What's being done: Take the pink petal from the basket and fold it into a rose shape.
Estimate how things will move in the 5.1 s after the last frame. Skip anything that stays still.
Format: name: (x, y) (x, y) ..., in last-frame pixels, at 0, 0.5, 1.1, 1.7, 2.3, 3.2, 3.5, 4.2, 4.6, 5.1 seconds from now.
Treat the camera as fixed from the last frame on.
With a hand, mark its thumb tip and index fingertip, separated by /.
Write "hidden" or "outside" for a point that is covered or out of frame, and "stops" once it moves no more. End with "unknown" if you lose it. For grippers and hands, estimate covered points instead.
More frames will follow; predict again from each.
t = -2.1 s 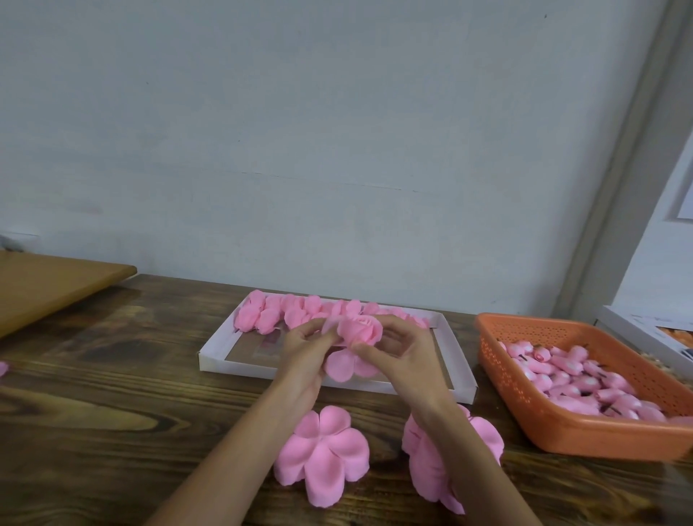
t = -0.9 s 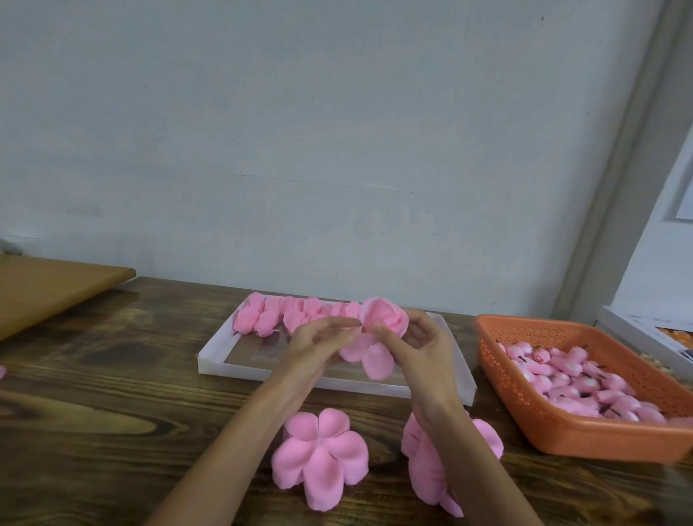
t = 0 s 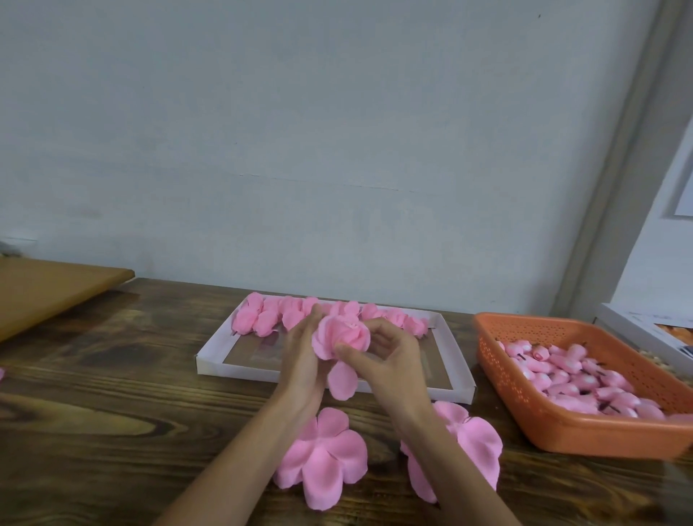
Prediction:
pink folded rose: (340, 337) (329, 351) (303, 351) (301, 347) (308, 347) (307, 347) (322, 344) (323, 351) (324, 355) (325, 358)
left hand: (327, 312)/(340, 328) (303, 303)/(344, 331) (277, 309)/(305, 331) (273, 305)/(301, 329) (287, 300)/(313, 333) (277, 304)/(316, 334) (306, 297)/(336, 336) (314, 304)/(342, 346) (315, 303)/(338, 350) (316, 303)/(336, 352)
right hand: (338, 348)/(346, 334) (322, 364)/(337, 343) (310, 379)/(340, 349) (316, 368)/(322, 361) (327, 349)/(328, 350) (314, 373)/(321, 356) (321, 361)/(345, 349) (322, 369)/(321, 334) (321, 373)/(320, 340) (321, 372)/(318, 340)

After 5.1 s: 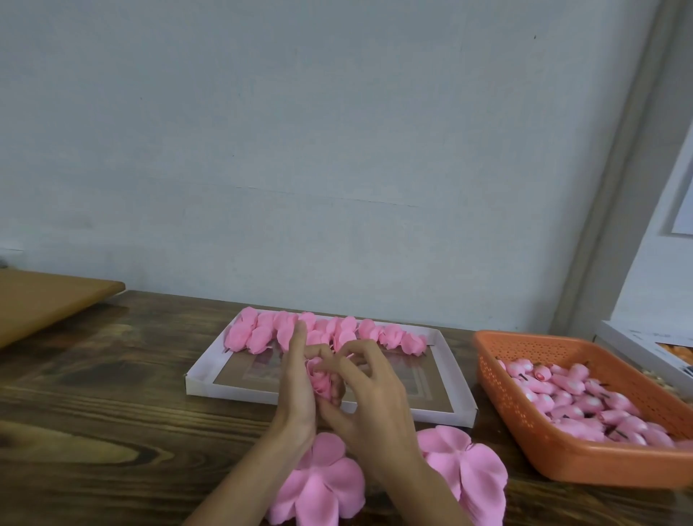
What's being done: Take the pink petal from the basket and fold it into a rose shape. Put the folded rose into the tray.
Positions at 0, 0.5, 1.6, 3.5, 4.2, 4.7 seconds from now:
pink folded rose: (321, 381) (326, 375) (344, 389) (365, 348) (365, 348) hidden
pink five-lobed petal sheet: (317, 477) (317, 477) (317, 477) (314, 453) (304, 382) (310, 351)
pink rose bud core: hidden hidden hidden hidden (530, 343) (460, 350)
left hand: (312, 322)/(333, 374) (319, 320)/(350, 377) (327, 336)/(370, 350) (298, 421)/(293, 421) (291, 357)/(286, 370) (316, 313)/(309, 319)
right hand: (317, 396)/(314, 361) (321, 398)/(326, 352) (327, 410)/(334, 379) (570, 428)/(562, 414) (503, 324)/(517, 333) (322, 326)/(318, 344)

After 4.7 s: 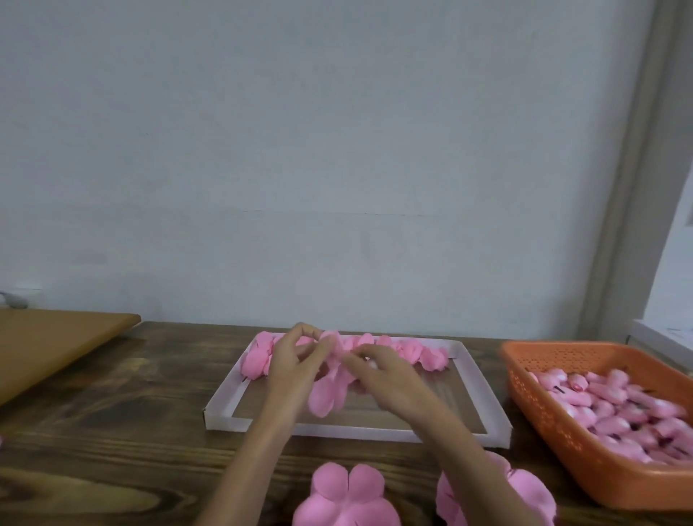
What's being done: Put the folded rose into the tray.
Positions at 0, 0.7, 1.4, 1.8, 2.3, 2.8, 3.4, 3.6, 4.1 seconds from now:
pink five-lobed petal sheet: (330, 380) (359, 402) (341, 396) (334, 387) (339, 387) (346, 388) (342, 394) (350, 390) (353, 398)
pink rose bud core: (489, 367) (386, 384) (390, 379) (369, 391) (366, 375) (369, 372) (363, 382) stops
left hand: (333, 337)/(326, 343) (362, 395)/(362, 372) (344, 383)/(343, 379) (333, 370)/(325, 367) (338, 368)/(333, 367) (341, 365)/(335, 363) (349, 372)/(349, 369) (349, 370)/(350, 366) (356, 370)/(362, 359)
right hand: (340, 351)/(338, 370) (358, 379)/(374, 391) (385, 367)/(372, 367) (349, 394)/(363, 379) (353, 388)/(355, 367) (356, 383)/(359, 363) (353, 388)/(359, 375) (352, 386)/(363, 371) (348, 388)/(372, 344)

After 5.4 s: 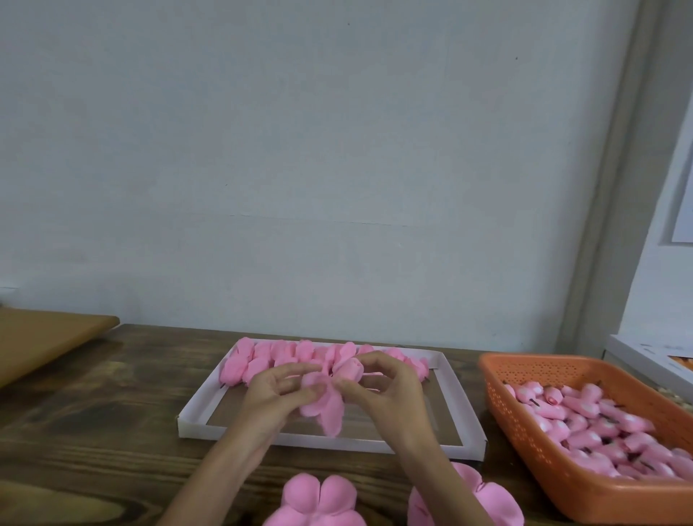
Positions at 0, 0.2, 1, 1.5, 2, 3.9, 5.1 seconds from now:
pink five-lobed petal sheet: (328, 395) (329, 395) (333, 409) (333, 395) (336, 404) (313, 410) (296, 400)
pink rose bud core: (349, 371) (347, 376) (345, 381) (355, 377) (349, 381) (316, 397) (299, 387)
left hand: (332, 392)/(322, 366) (321, 383)/(321, 371) (329, 371)/(339, 369) (321, 378)/(322, 373) (327, 374)/(329, 368) (285, 362)/(319, 387) (266, 349)/(313, 371)
right hand: (336, 383)/(343, 371) (334, 389)/(342, 378) (328, 395)/(345, 353) (338, 389)/(347, 373) (326, 395)/(340, 377) (295, 414)/(320, 393) (297, 421)/(294, 413)

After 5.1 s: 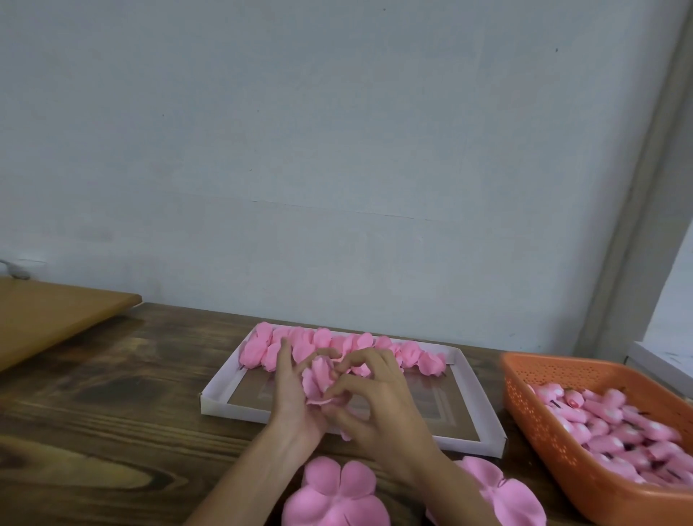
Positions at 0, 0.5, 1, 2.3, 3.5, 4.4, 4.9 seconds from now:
pink five-lobed petal sheet: (319, 385) (329, 377) (325, 379) (304, 383) (302, 383) (314, 384) (327, 392)
pink rose bud core: (323, 372) (330, 367) (328, 372) (299, 375) (300, 377) (313, 378) (303, 377)
left hand: (290, 333)/(336, 357) (283, 331)/(343, 341) (311, 334)/(347, 364) (270, 327)/(308, 362) (281, 331)/(310, 367) (309, 330)/(331, 365) (323, 337)/(342, 381)
right hand: (322, 405)/(319, 397) (331, 404)/(323, 396) (327, 390)/(334, 388) (310, 394)/(319, 388) (306, 401)/(312, 377) (319, 400)/(316, 357) (321, 405)/(311, 377)

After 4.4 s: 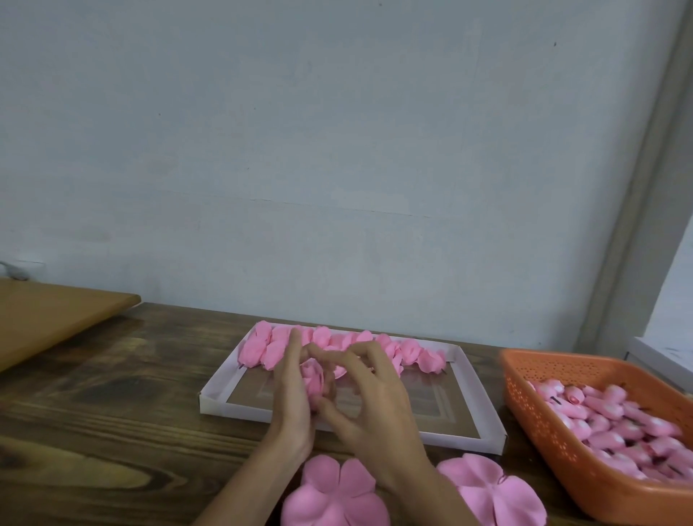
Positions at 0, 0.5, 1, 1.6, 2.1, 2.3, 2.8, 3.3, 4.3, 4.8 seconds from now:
pink five-lobed petal sheet: (313, 383) (326, 390) (293, 381) (293, 381) (293, 381) (298, 384) (298, 386) (296, 382) (315, 387) (317, 381)
pink rose bud core: (312, 376) (302, 376) (292, 375) (294, 375) hidden hidden hidden hidden hidden hidden
pink five-lobed petal sheet: (336, 496) (336, 496) (334, 498) (335, 490) (338, 469) (340, 473) (349, 480) (351, 402) (335, 407) (324, 416)
left hand: (308, 328)/(330, 364) (322, 335)/(342, 379) (276, 328)/(305, 369) (276, 328)/(304, 371) (271, 324)/(303, 365) (278, 325)/(303, 371) (279, 325)/(296, 371) (274, 322)/(288, 372) (289, 326)/(319, 381) (303, 327)/(334, 361)
right hand: (318, 398)/(314, 356) (320, 403)/(310, 375) (314, 468)/(317, 458) (313, 457)/(321, 454) (322, 456)/(340, 456) (323, 423)/(337, 429) (332, 472)/(338, 469) (358, 385)/(359, 391) (335, 390)/(329, 411) (325, 389)/(320, 409)

